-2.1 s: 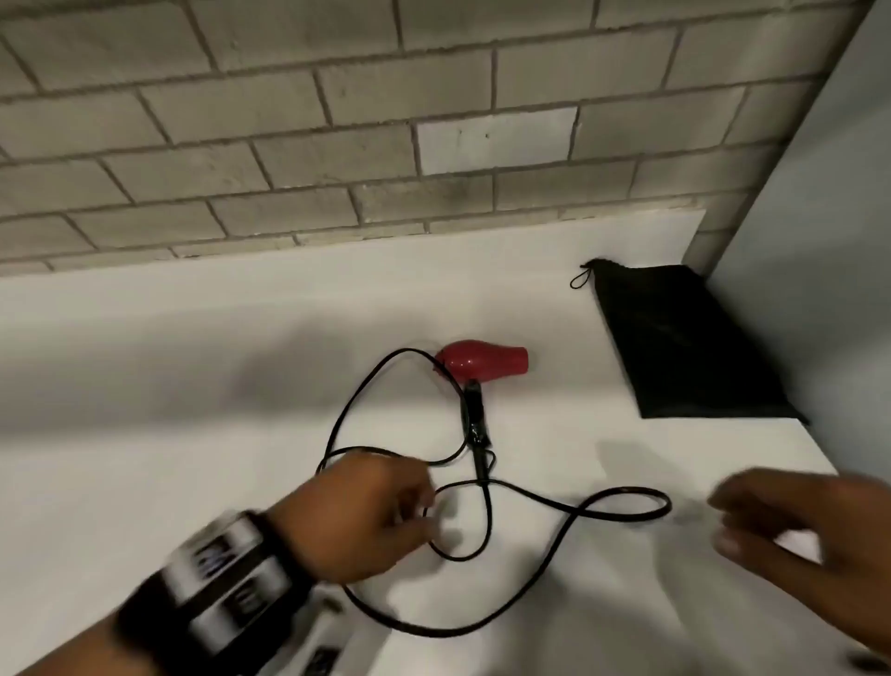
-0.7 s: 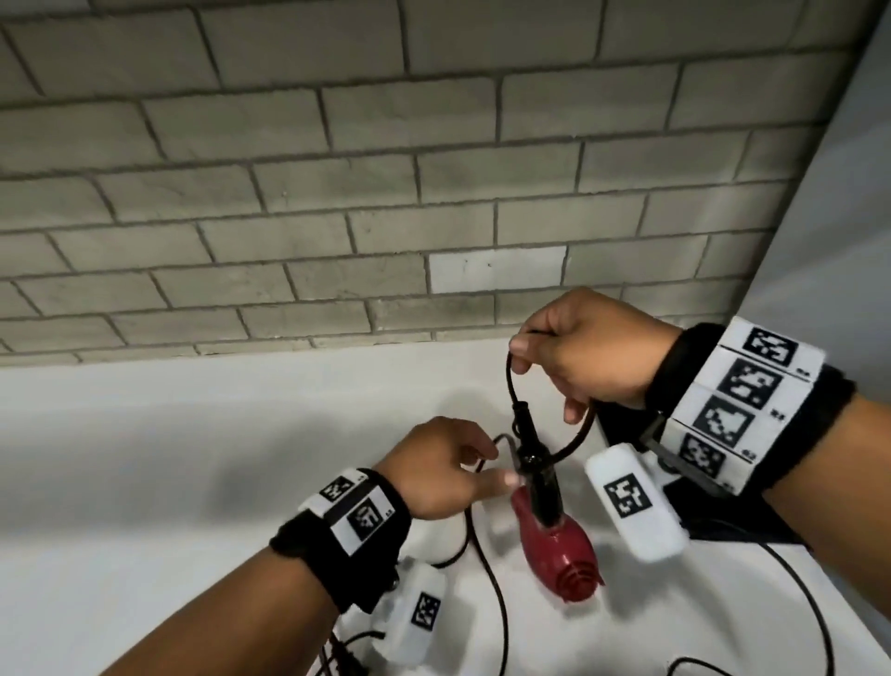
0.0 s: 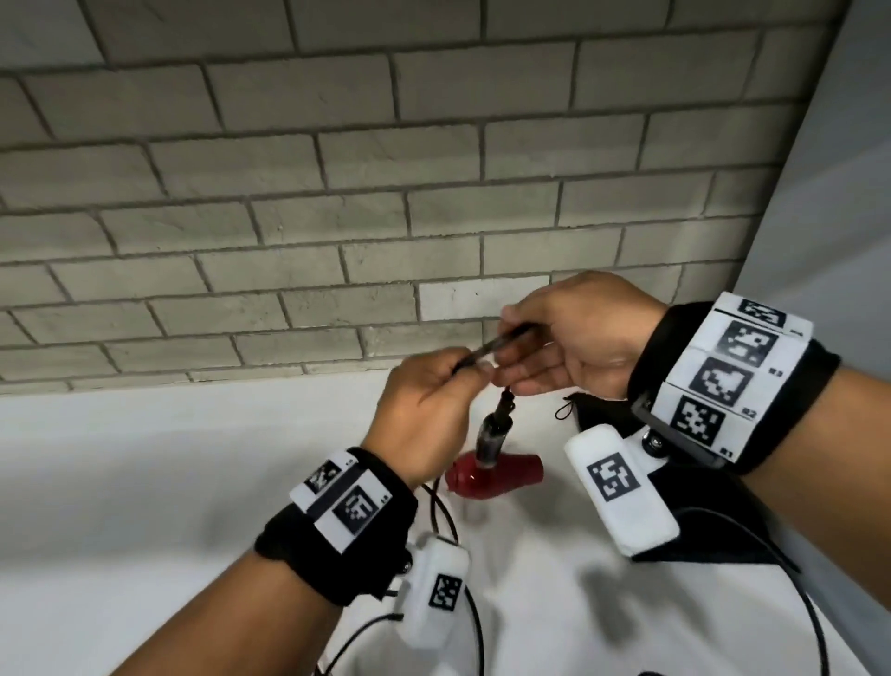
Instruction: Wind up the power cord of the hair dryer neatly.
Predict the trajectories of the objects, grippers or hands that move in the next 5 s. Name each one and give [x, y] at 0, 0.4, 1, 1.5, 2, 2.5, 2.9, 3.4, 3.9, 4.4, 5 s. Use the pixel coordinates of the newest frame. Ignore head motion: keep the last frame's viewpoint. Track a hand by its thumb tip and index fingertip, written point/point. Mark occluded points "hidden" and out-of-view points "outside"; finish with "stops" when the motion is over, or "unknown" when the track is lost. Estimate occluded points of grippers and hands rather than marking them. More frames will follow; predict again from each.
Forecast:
red hair dryer with black power cord: [489, 471] [534, 590] [486, 572] [475, 551] [434, 530] [448, 578] [447, 587] [461, 557] [427, 554] [431, 614] [442, 566]
left hand: [487, 363]/[484, 392] [452, 357]/[428, 322] [487, 352]/[520, 415] [430, 325]/[475, 325] [478, 386]/[485, 434] [461, 383]/[525, 421] [487, 399]/[502, 470] [406, 337]/[422, 297] [462, 388]/[487, 477] [473, 439]/[528, 506] [493, 433]/[519, 495]
right hand: [499, 315]/[498, 321] [479, 325]/[497, 366] [471, 331]/[442, 325] [465, 423]/[467, 452] [445, 422]/[456, 431] [467, 377]/[454, 407] [473, 369]/[460, 375] [449, 463]/[465, 488] [447, 400]/[479, 412] [427, 410]/[457, 447] [455, 385]/[544, 410]

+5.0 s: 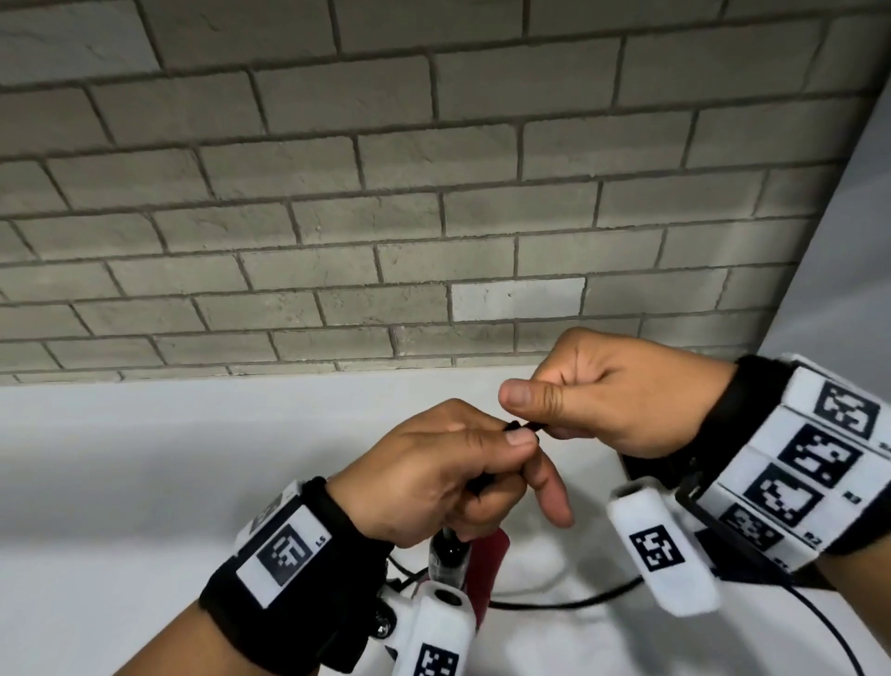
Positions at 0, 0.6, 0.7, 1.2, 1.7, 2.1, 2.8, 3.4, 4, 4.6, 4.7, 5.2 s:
red hair dryer with black power cord: [480, 571] [486, 598] [478, 586] [413, 522] [437, 508] [434, 504] [484, 573] [456, 489] [488, 599] [438, 559] [434, 547] [477, 598]
left hand: [535, 439]/[559, 504] [411, 317]/[494, 297] [394, 304]/[479, 280] [478, 361]/[507, 386] [479, 345]/[469, 405] [486, 348]/[489, 423] [469, 314]/[574, 379] [419, 280]/[449, 257] [483, 341]/[548, 411] [474, 368]/[517, 426] [475, 366]/[519, 433] [468, 340]/[528, 436]
right hand: [498, 389]/[588, 417] [483, 384]/[479, 406] [481, 405]/[486, 451] [482, 396]/[515, 439] [485, 445]/[515, 505] [475, 408]/[515, 428] [483, 304]/[488, 393] [464, 420]/[504, 455] [466, 323]/[498, 362] [468, 365]/[480, 374] [467, 359]/[521, 376] [437, 301]/[488, 408]

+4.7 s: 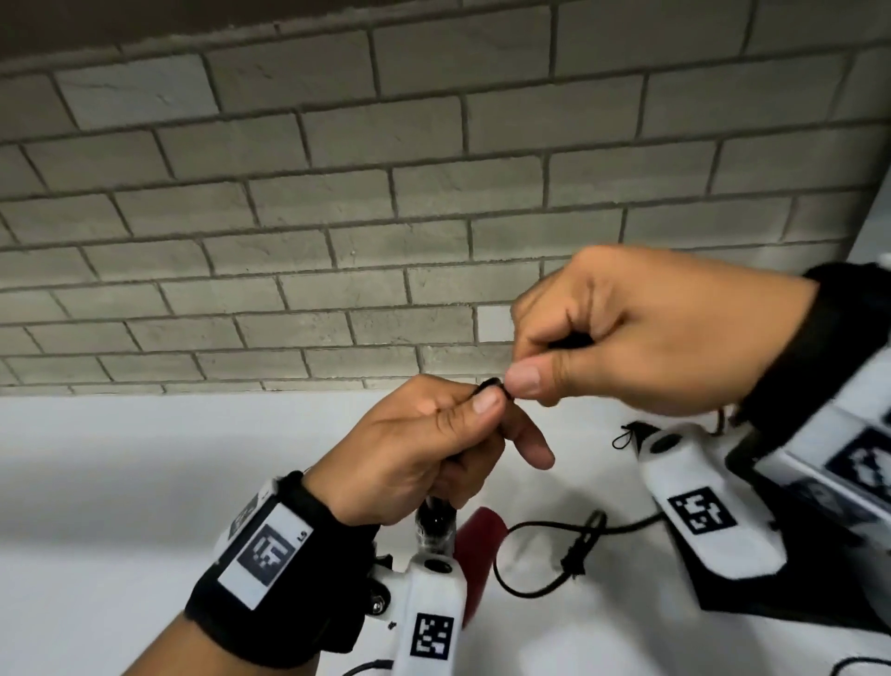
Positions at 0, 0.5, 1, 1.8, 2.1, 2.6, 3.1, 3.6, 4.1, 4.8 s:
red hair dryer with black power cord: [472, 557] [513, 609] [505, 601] [504, 543] [467, 518] [539, 565] [520, 540] [518, 549] [472, 502] [476, 530]
left hand: [512, 388]/[551, 453] [506, 364]/[560, 456] [411, 283]/[502, 273] [512, 354]/[501, 438] [522, 362]/[571, 448] [561, 413]/[591, 445] [575, 404]/[591, 489] [453, 309]/[552, 331] [419, 303]/[461, 319] [499, 377]/[545, 436]
right hand: [504, 381]/[554, 398] [476, 328]/[520, 428] [491, 388]/[461, 401] [503, 375]/[533, 393] [524, 403]/[551, 404] [552, 376]/[580, 413] [537, 362]/[572, 403] [514, 456]/[505, 463] [524, 538]/[583, 508] [563, 360]/[563, 363]

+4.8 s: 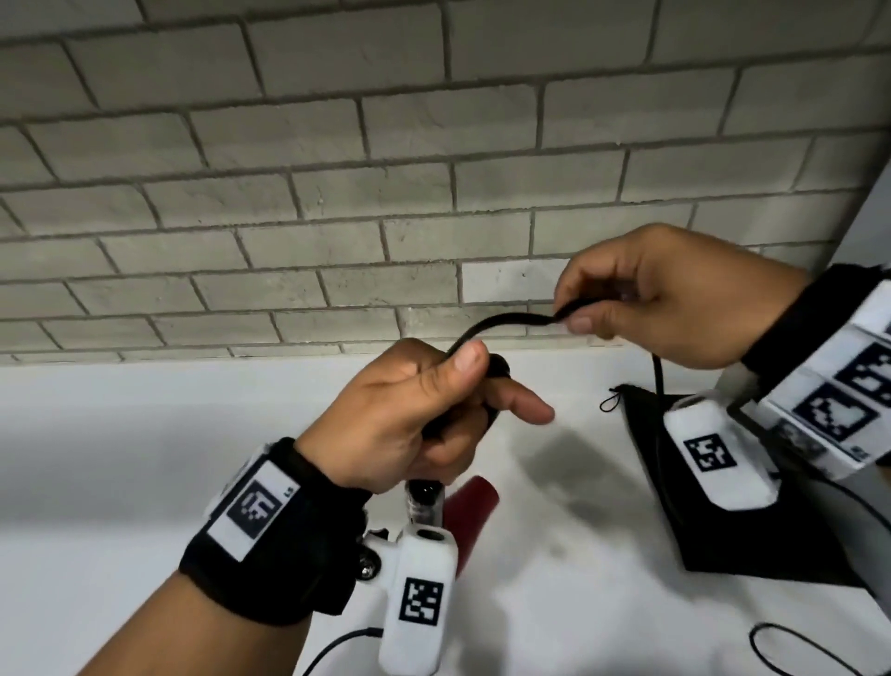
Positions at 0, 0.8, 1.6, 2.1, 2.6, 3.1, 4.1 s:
red hair dryer with black power cord: [461, 518] [419, 477] [438, 507] [514, 577] [477, 569] [443, 454] [459, 531]
left hand: [488, 344]/[539, 411] [472, 318]/[470, 390] [476, 342]/[528, 405] [483, 292]/[537, 414] [424, 274]/[535, 342] [395, 219]/[440, 216] [491, 331]/[501, 423]
right hand: [561, 323]/[560, 325] [532, 312]/[487, 319] [449, 332]/[461, 354] [438, 266]/[498, 400] [466, 316]/[465, 351] [453, 392]/[494, 433] [548, 370]/[538, 385]

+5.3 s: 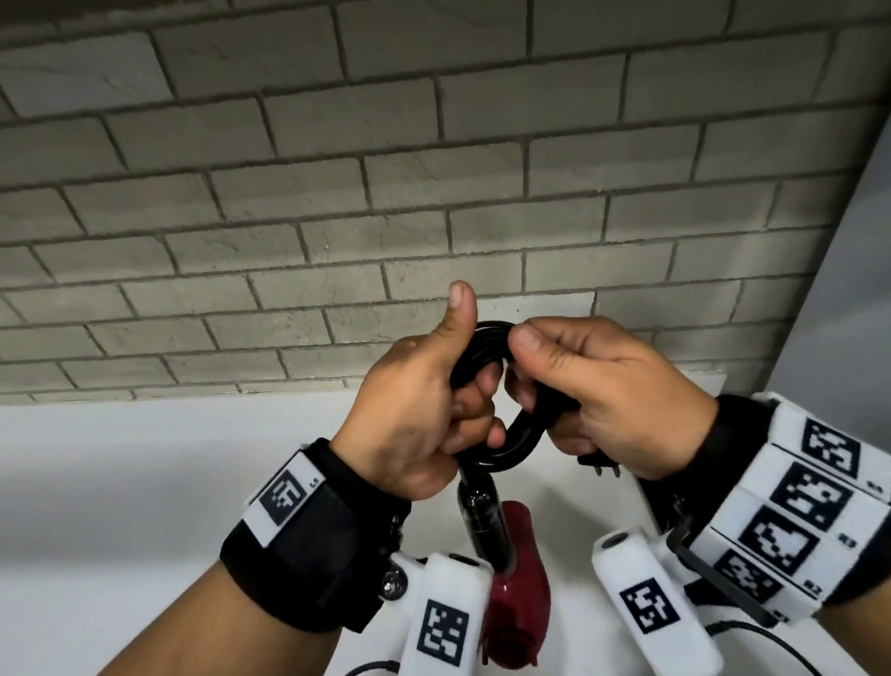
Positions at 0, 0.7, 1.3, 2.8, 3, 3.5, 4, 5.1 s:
red hair dryer with black power cord: [514, 578] [498, 578] [432, 528] [446, 504] [430, 491] [519, 526] [474, 500] [495, 512]
left hand: [466, 286]/[488, 381] [471, 296]/[466, 374] [467, 293]/[491, 366] [455, 279]/[441, 366] [428, 279]/[420, 366] [462, 273]/[447, 350] [457, 271]/[481, 346] [502, 295]/[504, 334]
right hand: [508, 332]/[512, 388] [518, 338]/[522, 382] [484, 388]/[508, 366] [497, 455]/[502, 431] [528, 463]/[522, 457] [540, 395]/[505, 399] [490, 375]/[496, 353] [497, 332]/[485, 337]

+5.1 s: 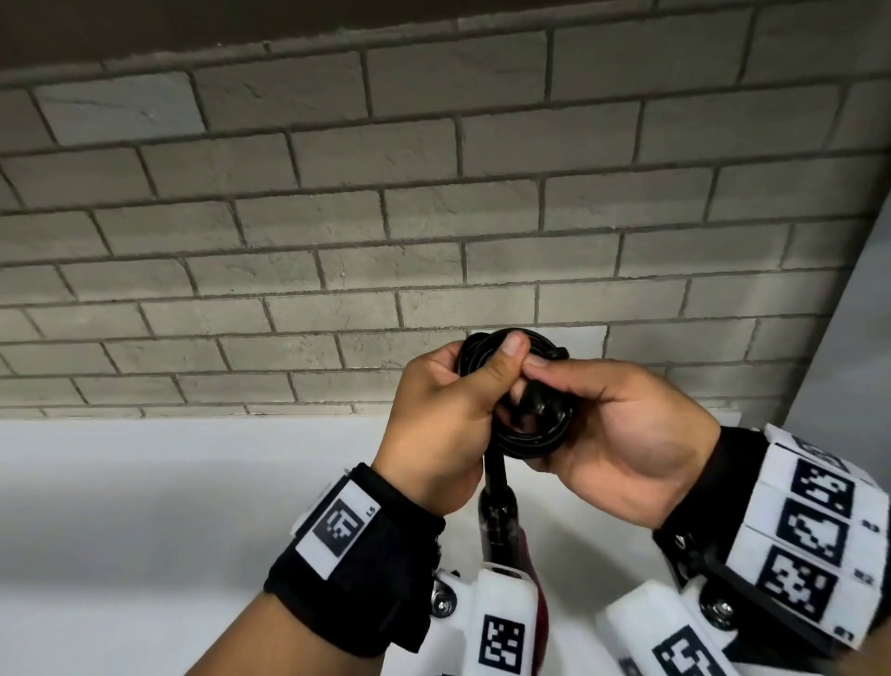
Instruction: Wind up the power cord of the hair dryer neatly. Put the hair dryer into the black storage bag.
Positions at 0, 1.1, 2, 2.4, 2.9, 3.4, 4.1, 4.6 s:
red hair dryer with black power cord: [515, 560] [508, 543] [495, 552] [507, 547] [524, 552] [605, 552] [584, 624] [621, 630]
left hand: [524, 336]/[523, 372] [532, 357]/[523, 366] [495, 351]/[486, 370] [511, 330]/[497, 360] [553, 397]/[525, 372] [515, 461]/[508, 449] [523, 607]/[488, 603] [489, 557]/[470, 545]
right hand: [519, 373]/[507, 378] [513, 449]/[532, 413] [490, 425]/[512, 455] [498, 429]/[530, 467] [515, 479]/[545, 482] [559, 589]/[537, 552] [597, 664]/[581, 653] [605, 570]/[639, 573]

